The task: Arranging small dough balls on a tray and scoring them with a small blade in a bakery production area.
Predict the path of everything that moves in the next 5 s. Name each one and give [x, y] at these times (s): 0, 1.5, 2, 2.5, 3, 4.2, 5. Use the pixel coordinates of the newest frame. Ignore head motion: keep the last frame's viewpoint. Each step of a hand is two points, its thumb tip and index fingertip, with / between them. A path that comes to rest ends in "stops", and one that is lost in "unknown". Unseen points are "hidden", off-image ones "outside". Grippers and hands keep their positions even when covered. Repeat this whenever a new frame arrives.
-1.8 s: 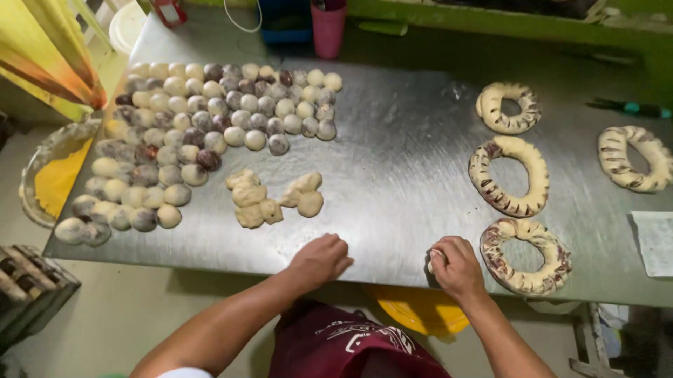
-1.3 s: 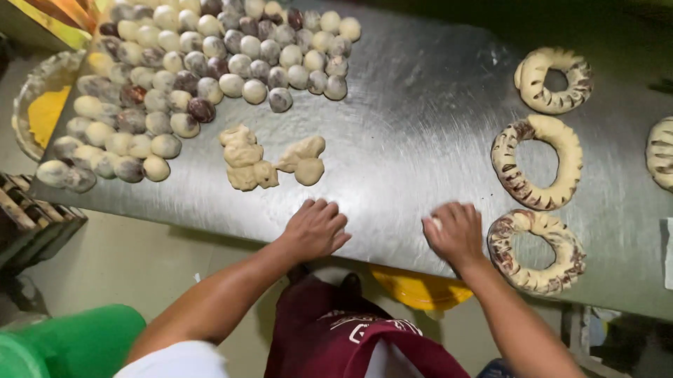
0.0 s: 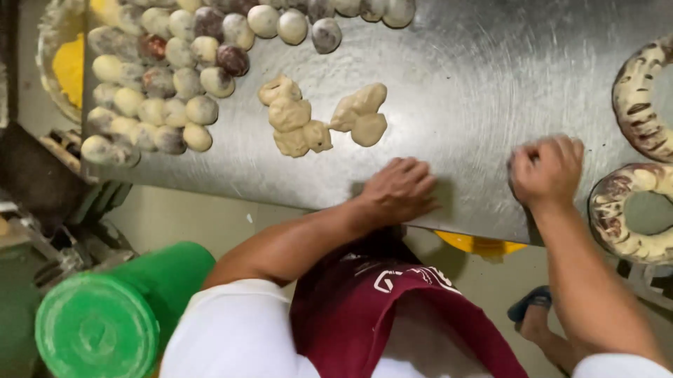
small dough ball: [529, 161] [365, 40] stops
small dough ball: [366, 99] [366, 99] [575, 141] [496, 183] [514, 200] [536, 144] [382, 26]
small dough ball: [345, 116] [345, 116] [351, 115] [371, 112] hidden hidden [279, 43]
left hand: [439, 206]/[427, 183] [346, 57]/[335, 44] [353, 127]/[346, 102] [398, 108]/[379, 101] [412, 201]/[406, 187] [447, 183]/[424, 168] [276, 44]/[280, 36]
right hand: [525, 147]/[532, 157] [377, 88]/[369, 59] [566, 124]/[591, 122] [494, 169]/[488, 167] [506, 194]/[518, 193] [531, 134]/[534, 137] [385, 35]/[379, 4]

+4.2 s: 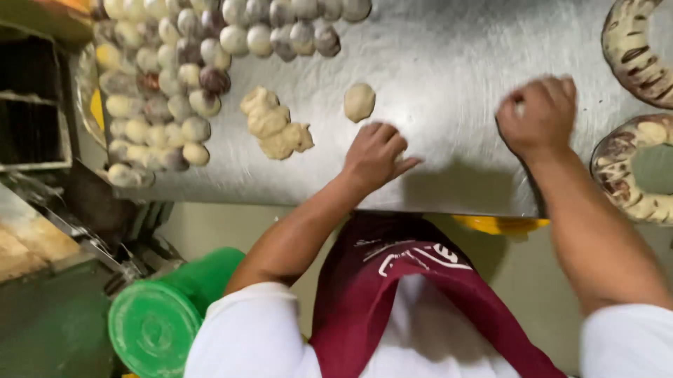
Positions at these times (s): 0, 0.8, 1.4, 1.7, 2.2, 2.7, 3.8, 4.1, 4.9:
small dough ball: [519, 108] [338, 16] [345, 27] stops
small dough ball: [259, 104] [259, 104] [259, 104] [256, 93] [259, 106] [237, 61] [314, 40] [385, 107] hidden
small dough ball: [269, 123] [269, 123] [269, 123] [265, 115] [268, 120] [442, 75] [352, 120] [466, 69] [478, 62]
left hand: [424, 161]/[399, 149] [246, 52]/[248, 44] [227, 100]/[237, 82] [252, 113]/[258, 87] [256, 114]/[263, 88] [225, 62]/[245, 65] [336, 31]/[327, 32] [398, 119]/[403, 107] [448, 167]/[424, 151]
right hand: [514, 98]/[517, 101] [343, 24]/outside [335, 110]/[332, 77] [262, 131]/[258, 104] [251, 132]/[261, 99] [455, 74]/[439, 47] [360, 153]/[365, 151] [465, 73]/[498, 26] [466, 117]/[482, 113]

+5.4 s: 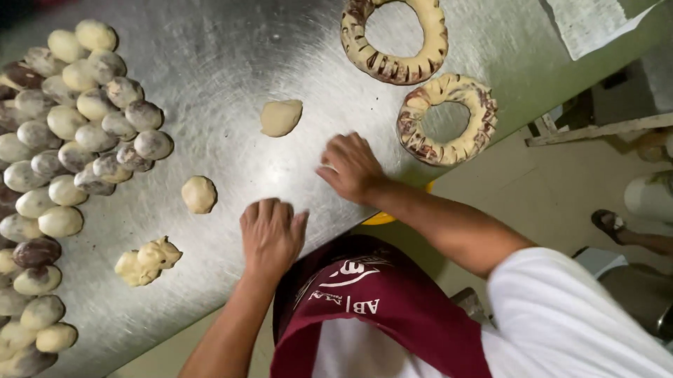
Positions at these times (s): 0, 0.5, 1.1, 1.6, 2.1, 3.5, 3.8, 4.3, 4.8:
small dough ball: hidden [352, 186] [305, 146] [327, 165] [121, 213] [110, 217] stops
left hand: [308, 216]/[288, 217] [287, 236]/[277, 239] [310, 203]/[286, 205] [317, 247]/[318, 231] [84, 225]/[88, 220] [238, 248]/[223, 246] [254, 220]/[241, 217] [238, 235]/[223, 235] [245, 203]/[225, 200]
right hand: [318, 171]/[327, 162] [341, 187]/[352, 185] [296, 143]/[307, 145] [328, 169]/[314, 161] [128, 218]/[115, 198] [296, 225]/[309, 215] [272, 214]/[294, 210] [304, 219]/[308, 213] [283, 194]/[294, 192]

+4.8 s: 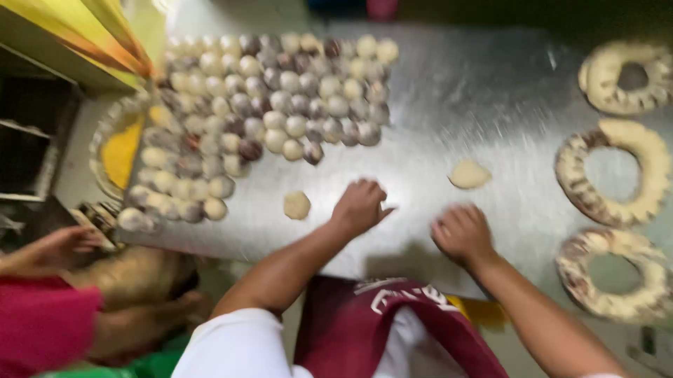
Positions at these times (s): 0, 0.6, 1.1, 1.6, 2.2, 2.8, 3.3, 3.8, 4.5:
small dough ball: hidden [432, 245] [345, 154] [350, 164] stops
small dough ball: [469, 174] [469, 174] [469, 174] [483, 168] hidden hidden [463, 222] [450, 195] [375, 149]
small dough ball: [297, 205] [297, 205] [297, 205] [305, 203] hidden hidden hidden hidden [276, 174]
left hand: [393, 210]/[382, 198] [396, 227]/[389, 213] [333, 155]/[337, 148] [314, 209]/[300, 193] [353, 218]/[333, 226] [335, 244]/[323, 243] [328, 237]/[315, 235] [351, 226]/[330, 220] [279, 186]/[275, 160]
right hand: [431, 225]/[440, 230] [427, 251]/[427, 232] [341, 157]/[348, 148] [471, 166]/[493, 153] [415, 223]/[427, 222] [440, 239]/[449, 240] [450, 212]/[458, 217] [444, 189]/[445, 192] [375, 156]/[369, 138]

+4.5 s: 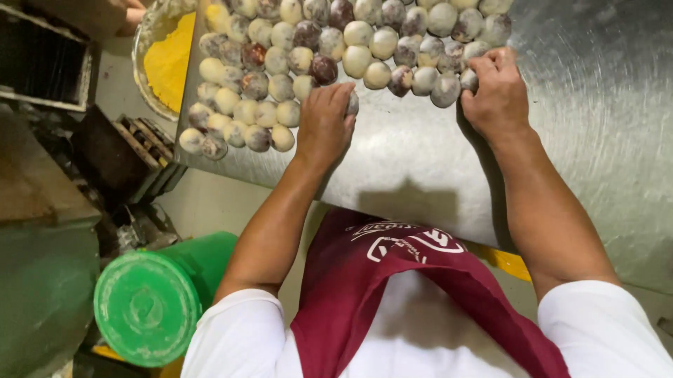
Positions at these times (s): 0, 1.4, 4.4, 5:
small dough ball: [350, 103] [340, 89] hidden hidden
green utility knife: hidden hidden [424, 196] [194, 114]
left hand: [350, 118]/[352, 84] [389, 183]/[398, 149] [193, 214]/[191, 205] [171, 189]/[177, 179]
right hand: [471, 88]/[469, 64] [509, 101]/[504, 104] [417, 165]/[424, 142] [178, 151]/[208, 91]

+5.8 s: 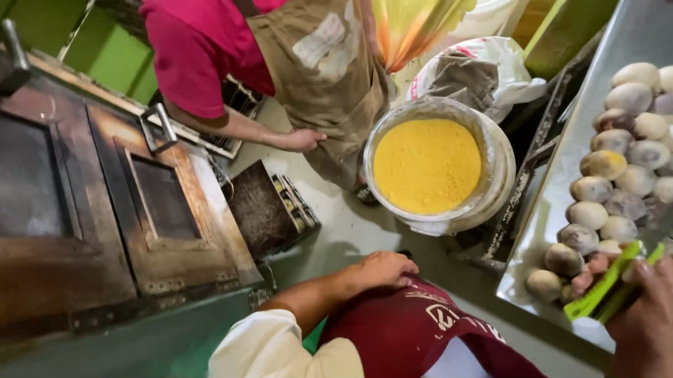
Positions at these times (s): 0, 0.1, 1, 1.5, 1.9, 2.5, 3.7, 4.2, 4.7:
green utility knife: [615, 286] [613, 295] [643, 376] [645, 372] [648, 370] [614, 347] [565, 287] [587, 289] [604, 270]
left hand: [409, 284]/[417, 272] [415, 275]/[423, 263] [444, 300]/[454, 288] [452, 302]/[461, 291] [443, 307]/[451, 295] [451, 176]/[449, 159] [537, 298]/[541, 286] [546, 283]/[539, 266] [565, 260]/[564, 246]
right hand: [637, 262]/[618, 249] [643, 275]/[616, 274] outside [639, 372]/[659, 340] [639, 369]/[649, 343] [608, 363]/[655, 329] [553, 332]/[573, 293] [578, 342]/[596, 298] [601, 322]/[613, 280]

